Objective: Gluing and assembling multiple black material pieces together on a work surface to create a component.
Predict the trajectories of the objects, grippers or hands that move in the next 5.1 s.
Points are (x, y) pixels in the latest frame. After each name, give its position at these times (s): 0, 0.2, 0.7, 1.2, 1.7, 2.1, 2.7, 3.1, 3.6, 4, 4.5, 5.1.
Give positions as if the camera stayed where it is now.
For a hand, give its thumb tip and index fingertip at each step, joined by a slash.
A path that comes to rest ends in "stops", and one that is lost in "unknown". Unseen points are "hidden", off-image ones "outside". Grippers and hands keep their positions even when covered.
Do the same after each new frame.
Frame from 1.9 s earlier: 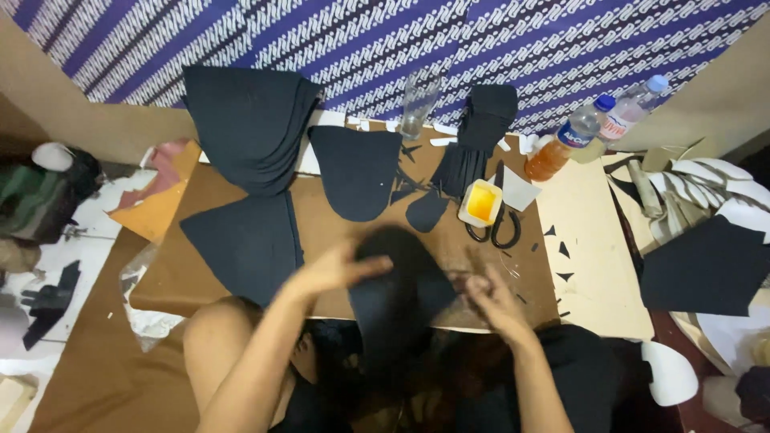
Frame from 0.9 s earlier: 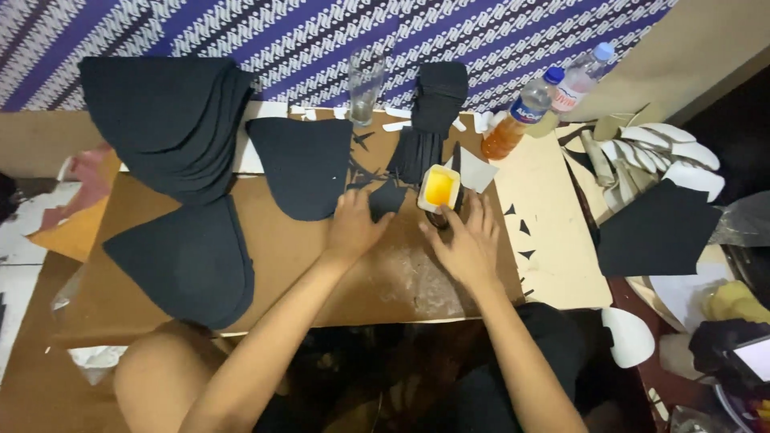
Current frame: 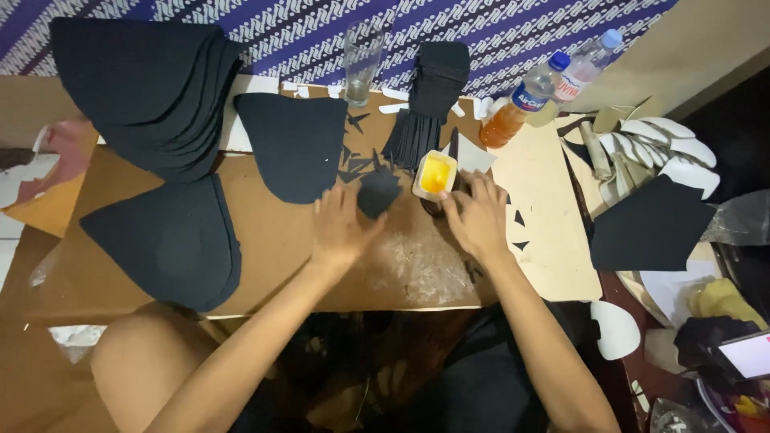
small notched black fabric piece: (378, 192) (392, 252) (398, 257) (392, 255) stops
thin black fabric strip: hidden (398, 211) (395, 209) (377, 211) (360, 213) (345, 215) (339, 222) (338, 219) (329, 234) stops
left hand: (386, 218)/(361, 189) (394, 271)/(376, 237) (401, 242)/(397, 223) (399, 220)/(395, 208) (377, 174)/(377, 173) (335, 236)/(322, 232) (330, 238)/(322, 241) (337, 234)/(331, 238) (378, 278)/(381, 259) (380, 275)/(381, 260) (374, 276)/(376, 263) (371, 274)/(379, 259)
right hand: (441, 194)/(450, 198) (441, 198)/(449, 203) (443, 199)/(446, 194) (447, 194)/(446, 186) (442, 202)/(446, 198) (464, 213)/(464, 217) (405, 263)/(403, 246) (402, 268)/(403, 246) (399, 266)/(402, 238) (403, 271)/(399, 243) (407, 261)/(401, 236) (417, 277)/(413, 252)

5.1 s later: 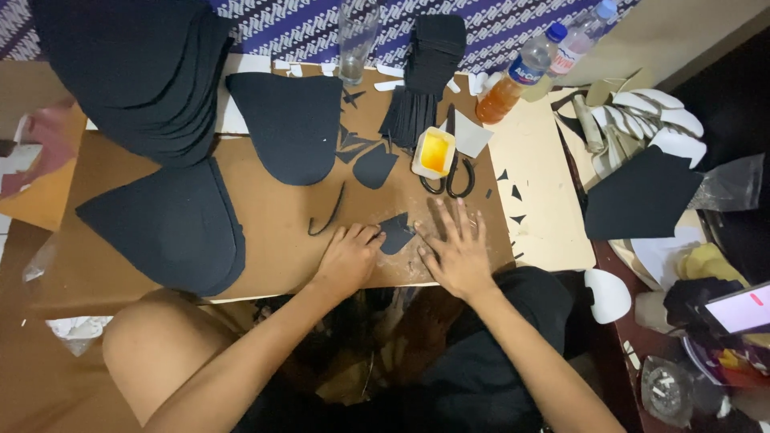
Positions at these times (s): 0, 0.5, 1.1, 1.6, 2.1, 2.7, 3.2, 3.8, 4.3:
left hand: (375, 253)/(382, 238) (374, 255)/(383, 238) (376, 252)/(381, 239) (372, 248)/(370, 246) stops
right hand: (421, 253)/(415, 230) (409, 256)/(415, 231) (412, 258)/(405, 231) (400, 253)/(392, 226) (397, 245)/(394, 220) (409, 237)/(404, 214) (410, 257)/(401, 231) (412, 257)/(414, 233) (405, 265)/(408, 242)

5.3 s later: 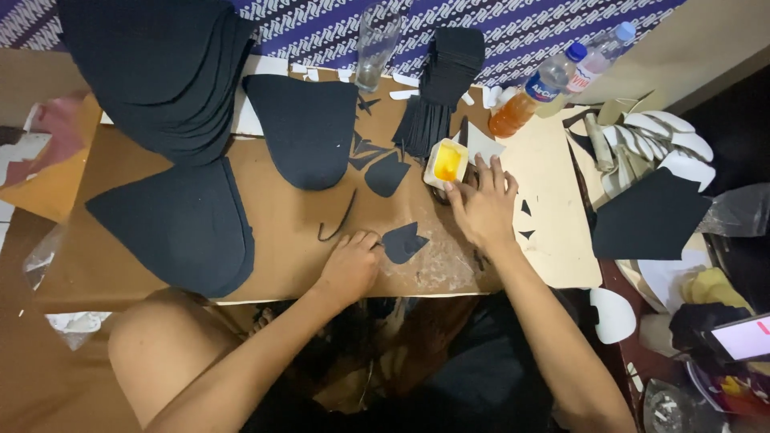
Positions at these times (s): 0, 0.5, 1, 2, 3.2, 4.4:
left hand: (376, 263)/(373, 259) (376, 260)/(375, 258) (378, 257)/(374, 256) (364, 253)/(364, 241) stops
right hand: (449, 183)/(456, 185) (414, 244)/(409, 234) (394, 260)/(405, 233) (391, 276)/(385, 247) (401, 295)/(397, 267) (407, 283)/(396, 265)

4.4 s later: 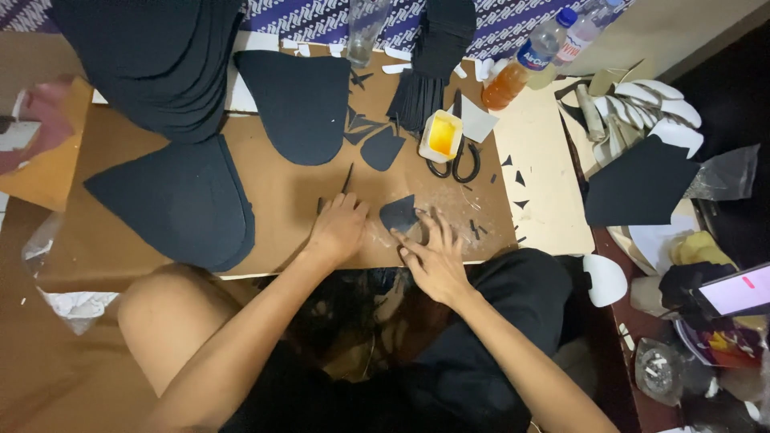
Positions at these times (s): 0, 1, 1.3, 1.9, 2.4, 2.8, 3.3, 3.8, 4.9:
left hand: (361, 225)/(363, 210) (363, 224)/(362, 214) (364, 225)/(362, 215) (366, 226)/(364, 212) (366, 227)/(362, 216) (364, 228)/(361, 218) (366, 226)/(364, 216) (364, 225)/(363, 215) (358, 201)/(364, 214)
right hand: (405, 250)/(393, 234) (416, 229)/(417, 210) (412, 235)/(421, 218) (402, 240)/(398, 224) (384, 242)/(385, 219) (412, 218)/(414, 194) (417, 231)/(415, 211) (399, 226)/(404, 221) (482, 226)/(509, 211)

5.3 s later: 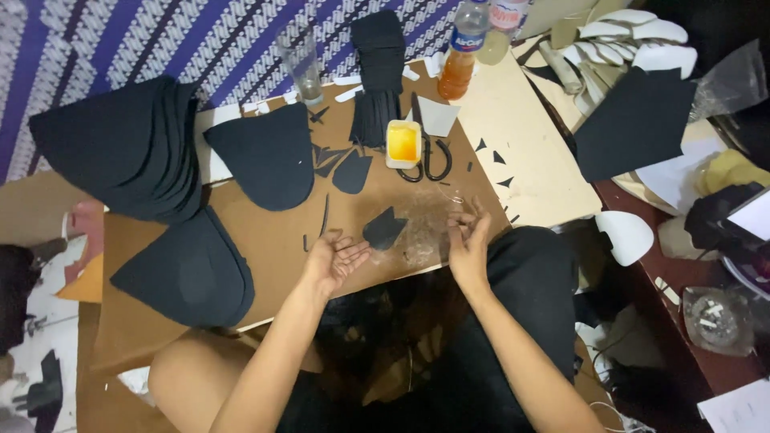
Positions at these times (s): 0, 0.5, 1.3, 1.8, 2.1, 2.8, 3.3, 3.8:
small notched black fabric piece: (384, 229) (384, 229) (392, 219) (388, 210) (389, 172) (416, 217) (482, 126) (464, 118)
left hand: (340, 231)/(351, 241) (364, 232)/(366, 232) (381, 216)/(381, 218) (373, 198)/(373, 200) (363, 185)/(366, 185) (395, 223)/(400, 214) (356, 209)/(363, 227) (322, 202)/(322, 222)
right hand: (455, 223)/(477, 201) (447, 226)/(465, 207) (416, 237)/(444, 211) (417, 249)/(433, 213) (425, 238)/(444, 209) (472, 209)/(453, 207) (525, 120)/(522, 127) (458, 143)/(476, 126)

